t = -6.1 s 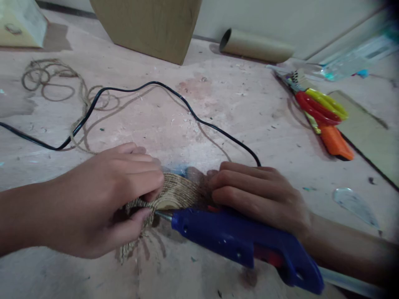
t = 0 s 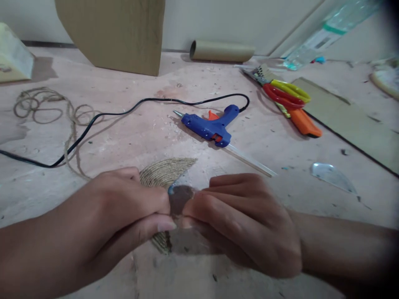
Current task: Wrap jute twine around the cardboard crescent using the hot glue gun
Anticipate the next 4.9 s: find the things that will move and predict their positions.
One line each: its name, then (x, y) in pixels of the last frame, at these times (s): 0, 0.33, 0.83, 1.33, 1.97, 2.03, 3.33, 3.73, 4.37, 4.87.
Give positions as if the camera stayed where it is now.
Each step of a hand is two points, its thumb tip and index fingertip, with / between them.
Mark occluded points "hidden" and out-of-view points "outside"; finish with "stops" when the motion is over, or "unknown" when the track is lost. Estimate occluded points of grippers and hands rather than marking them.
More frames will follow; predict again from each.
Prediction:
twine-covered cardboard crescent: (157, 179) (158, 178) (158, 203) (156, 210) (154, 210) stops
left hand: (175, 213)/(144, 240) (164, 210)/(145, 230) (163, 201)/(140, 231) (165, 191)/(146, 208) (167, 199)/(151, 210) (165, 199)/(151, 210) (161, 198)/(148, 211) (163, 198)/(147, 210) (160, 195)/(147, 210) (158, 194)/(145, 209)
right hand: (186, 206)/(192, 227) (186, 185)/(196, 205) (182, 215)/(183, 206) (178, 209)/(176, 220) (172, 221)/(175, 226) (174, 221)/(177, 227) (160, 233)/(166, 226) (152, 253)/(181, 239) (154, 249)/(182, 239) (152, 248)/(180, 238)

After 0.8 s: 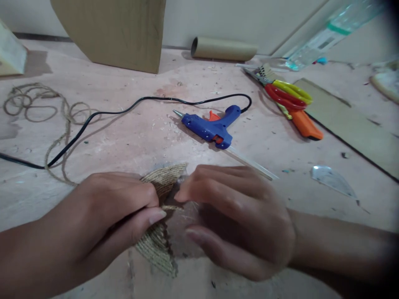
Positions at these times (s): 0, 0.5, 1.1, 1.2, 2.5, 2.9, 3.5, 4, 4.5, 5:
twine-covered cardboard crescent: (156, 208) (154, 214) (152, 215) stops
left hand: (161, 207)/(136, 237) (164, 195)/(144, 211) (165, 204)/(148, 214) (163, 204)/(148, 214) (159, 202)/(145, 215) (161, 202)/(145, 214) (158, 199)/(145, 214) (156, 197)/(142, 213) (156, 198)/(144, 213) (150, 198)/(142, 214)
right hand: (181, 222)/(182, 212) (177, 214)/(175, 225) (171, 226)/(174, 231) (172, 227)/(175, 232) (158, 239)/(164, 231) (149, 260)/(179, 245) (151, 256)/(180, 244) (149, 256)/(178, 244) (153, 255)/(171, 237) (156, 249)/(166, 240)

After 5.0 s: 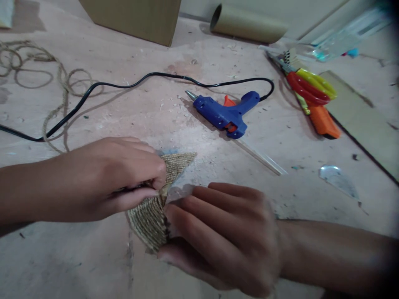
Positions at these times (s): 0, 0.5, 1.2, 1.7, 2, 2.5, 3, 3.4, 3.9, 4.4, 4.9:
twine-covered cardboard crescent: (155, 201) (156, 213) (158, 208) (157, 208) (156, 208) (155, 207) (155, 208) (155, 208) (152, 204) stops
left hand: (154, 182)/(145, 198) (144, 198)/(141, 210) (159, 184)/(149, 197) (155, 178)/(146, 195) (157, 178)/(148, 195) (160, 176)/(150, 192) (158, 176)/(148, 191) (159, 174)/(152, 188) (159, 164)/(152, 170) (149, 160)/(152, 169) (149, 162)/(152, 166)

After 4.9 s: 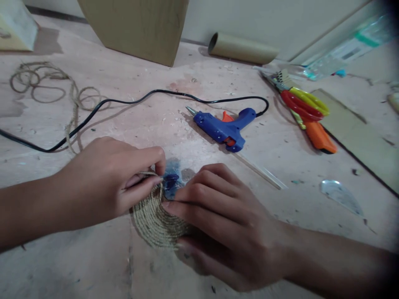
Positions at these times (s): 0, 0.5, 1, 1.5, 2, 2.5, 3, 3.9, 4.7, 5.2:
right hand: (180, 238)/(167, 211) (180, 237)/(166, 208) (178, 238)/(165, 202) (176, 244)/(164, 200) (174, 245)/(163, 200) (173, 245)/(164, 204) (174, 244)/(166, 206) (172, 244)/(162, 204) (171, 245)/(167, 221) (169, 249)/(180, 224)

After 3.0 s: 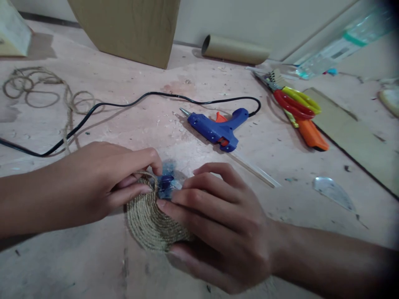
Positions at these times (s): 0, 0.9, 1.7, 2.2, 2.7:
twine-covered cardboard crescent: (145, 219) (145, 220) (145, 220) (146, 220) (153, 230)
left hand: (142, 177)/(154, 182) (145, 175)/(153, 180) (142, 176)/(152, 181) (143, 178)/(152, 182) (140, 196)/(150, 210)
right hand: (168, 245)/(160, 207) (166, 244)/(156, 206) (165, 245)/(162, 222) (162, 250)/(175, 224) (162, 247)/(179, 229)

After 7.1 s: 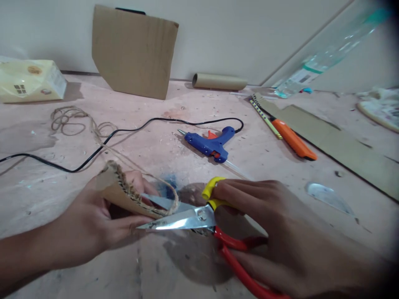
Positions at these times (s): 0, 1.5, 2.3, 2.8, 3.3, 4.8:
blue hot glue gun: (211, 145) (211, 145) (211, 145) (211, 145) (213, 146) (238, 228)
twine-covered cardboard crescent: (142, 202) (131, 218) (155, 212) (155, 212) (158, 208) (167, 203)
red and yellow scissors: (215, 220) (206, 226) (264, 114) stops
left hand: (159, 220)/(142, 207) (157, 226)/(129, 226) (140, 183)/(160, 174) (152, 167)/(143, 177) (153, 224)/(119, 226) (153, 205)/(143, 216)
right hand: (221, 222)/(231, 226) (200, 231)/(207, 221) (258, 117)/(270, 122) (230, 135)/(211, 123) (217, 140)/(202, 139) (222, 213)/(206, 210)

